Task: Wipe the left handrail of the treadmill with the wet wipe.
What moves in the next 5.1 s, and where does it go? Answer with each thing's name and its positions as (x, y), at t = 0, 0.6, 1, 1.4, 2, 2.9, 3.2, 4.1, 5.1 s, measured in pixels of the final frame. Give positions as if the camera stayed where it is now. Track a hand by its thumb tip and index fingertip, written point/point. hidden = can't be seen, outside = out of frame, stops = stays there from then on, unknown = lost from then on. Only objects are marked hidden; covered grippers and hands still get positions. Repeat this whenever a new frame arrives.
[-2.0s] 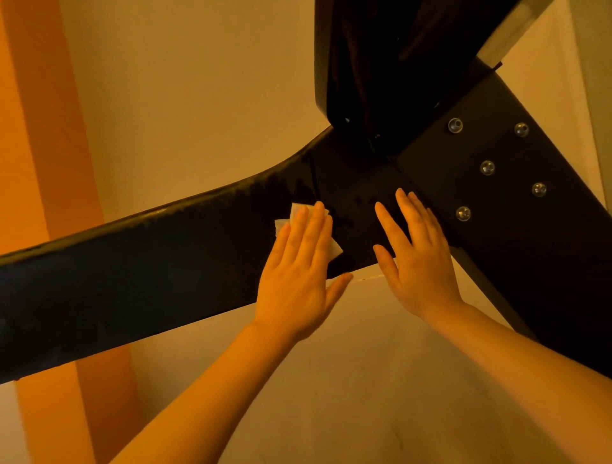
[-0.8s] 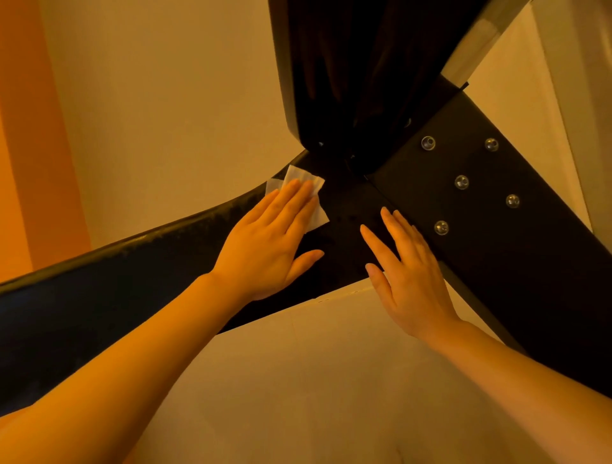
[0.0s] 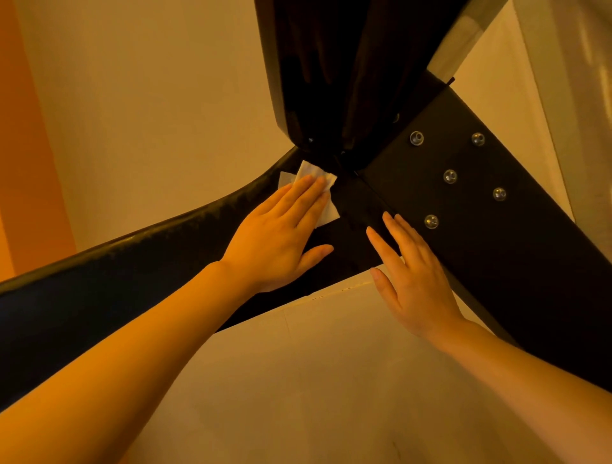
white wet wipe: (309, 190) (304, 215) (316, 215) (325, 217) (310, 236) (341, 228) (306, 255) (323, 256) (392, 241)
left hand: (335, 243)/(328, 185) (323, 266)/(321, 214) (330, 268)/(331, 214) (344, 271)/(343, 218) (318, 292)/(323, 239) (349, 282)/(353, 228) (313, 313)/(319, 258) (335, 316)/(338, 259) (405, 296)/(414, 241)
right hand: (373, 262)/(371, 227) (382, 267)/(376, 233) (381, 267)/(376, 233) (387, 272)/(381, 237) (389, 275)/(386, 239) (390, 278)/(388, 241) (408, 283)/(406, 246) (421, 283)/(419, 246) (448, 290)/(450, 256)

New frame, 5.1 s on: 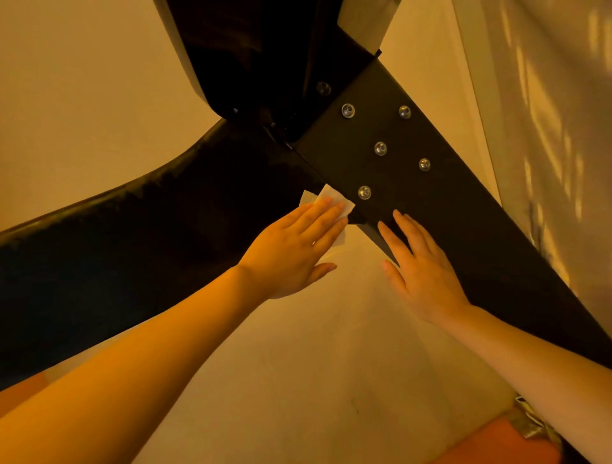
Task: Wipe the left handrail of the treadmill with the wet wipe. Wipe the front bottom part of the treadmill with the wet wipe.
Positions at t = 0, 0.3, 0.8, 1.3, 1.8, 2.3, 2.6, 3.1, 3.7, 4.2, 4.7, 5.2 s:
white wet wipe: (327, 212) (331, 172) (339, 167) (333, 184) (347, 217) (426, 335) (447, 375) (463, 455) outside outside outside outside
left hand: (340, 263)/(347, 211) (354, 217)/(350, 160) (364, 217)/(367, 167) (321, 224)/(338, 191) (335, 243)/(344, 214) (435, 360)/(428, 330) (458, 396)/(449, 365) outside/(463, 442) outside outside outside outside
right hand: (382, 256)/(384, 225) (385, 257)/(383, 226) (388, 247)/(390, 214) (401, 258)/(406, 226) (416, 274)/(419, 244) (495, 369)/(490, 340) (503, 409)/(499, 380) outside outside outside outside outside

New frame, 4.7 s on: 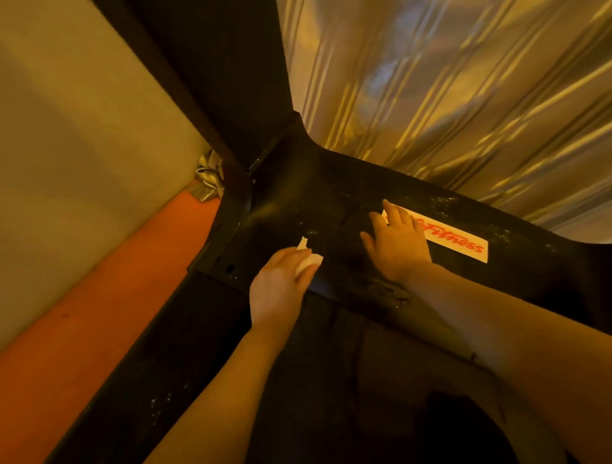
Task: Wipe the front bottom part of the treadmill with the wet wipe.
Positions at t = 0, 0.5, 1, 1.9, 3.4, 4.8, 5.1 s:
white wet wipe: (307, 258) (360, 181) (367, 180) (362, 179) (365, 179) (352, 187) (350, 181)
left hand: (309, 269)/(304, 256) (364, 189)/(359, 180) (369, 185)/(364, 177) (361, 187)/(369, 173) (354, 177)/(368, 165) (356, 215)/(365, 192) (357, 205)/(359, 185)
right hand: (362, 232)/(370, 210) (384, 194)/(389, 179) (381, 199)/(387, 187) (380, 204)/(387, 186) (384, 206)/(392, 194) (371, 217)/(380, 200) (371, 217)/(380, 200)

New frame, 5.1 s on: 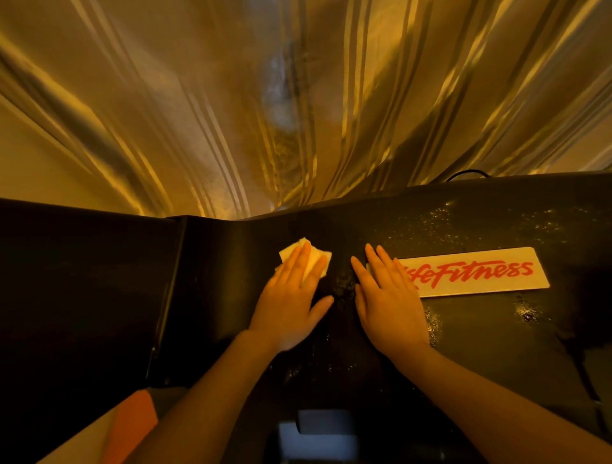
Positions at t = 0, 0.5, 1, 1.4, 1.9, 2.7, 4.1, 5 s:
white wet wipe: (305, 260) (295, 244) (285, 245) (284, 261) (271, 242) (262, 261) (244, 369) (268, 315)
left hand: (331, 294)/(320, 253) (324, 267)/(311, 231) (316, 265)/(303, 233) (317, 284)/(302, 249) (304, 257)/(288, 228) (294, 278)/(277, 247) (281, 399)/(261, 352) (305, 337)/(287, 296)
right hand: (358, 289)/(358, 258) (356, 289)/(356, 258) (357, 289)/(356, 259) (354, 284)/(355, 258) (354, 287)/(353, 259) (354, 288)/(354, 260) (356, 285)/(356, 261) (368, 317)/(369, 284)

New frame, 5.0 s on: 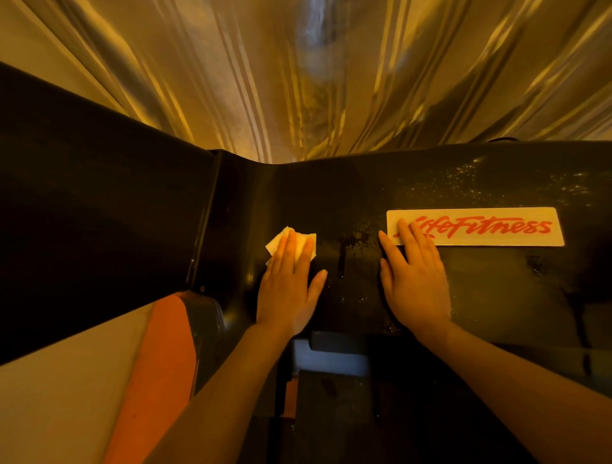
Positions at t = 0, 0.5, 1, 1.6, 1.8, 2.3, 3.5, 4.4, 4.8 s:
white wet wipe: (291, 249) (296, 292) (305, 246) (310, 271) (315, 243) (321, 280) (343, 250) (341, 306) (270, 317)
left hand: (323, 270)/(309, 234) (328, 322)/(312, 282) (337, 273)/(323, 233) (344, 303)/(328, 261) (346, 271)/(332, 231) (354, 315)/(339, 269) (356, 287)/(364, 245) (369, 340)/(363, 298) (310, 342)/(282, 303)
right hand: (382, 260)/(387, 231) (383, 260)/(387, 231) (383, 261)/(388, 232) (383, 260)/(387, 231) (382, 261)/(386, 231) (383, 261)/(386, 231) (384, 261)/(387, 233) (397, 303)/(397, 271) (398, 304)/(398, 271)

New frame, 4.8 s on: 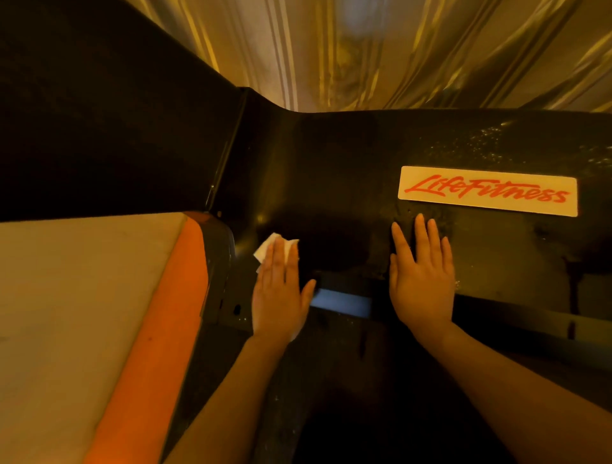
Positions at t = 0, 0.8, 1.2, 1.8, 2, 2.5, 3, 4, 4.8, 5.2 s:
white wet wipe: (276, 253) (305, 265) (245, 262) (265, 276) (236, 270) (239, 281) (220, 285) (235, 313) (300, 282) (309, 295)
left hand: (310, 280)/(289, 242) (341, 296)/(318, 257) (279, 279)/(254, 248) (302, 293)/(276, 261) (272, 276)/(240, 254) (278, 292)/(247, 267) (259, 292)/(225, 271) (278, 323)/(240, 298) (341, 307)/(311, 271) (353, 315)/(319, 281)
right hand: (397, 254)/(403, 225) (383, 259)/(386, 221) (329, 257)/(331, 229) (329, 262)/(331, 231) (329, 259)/(331, 231) (329, 259)/(330, 232) (329, 260)/(331, 231) (329, 261)/(330, 232) (371, 243)/(373, 220) (387, 247)/(390, 220)

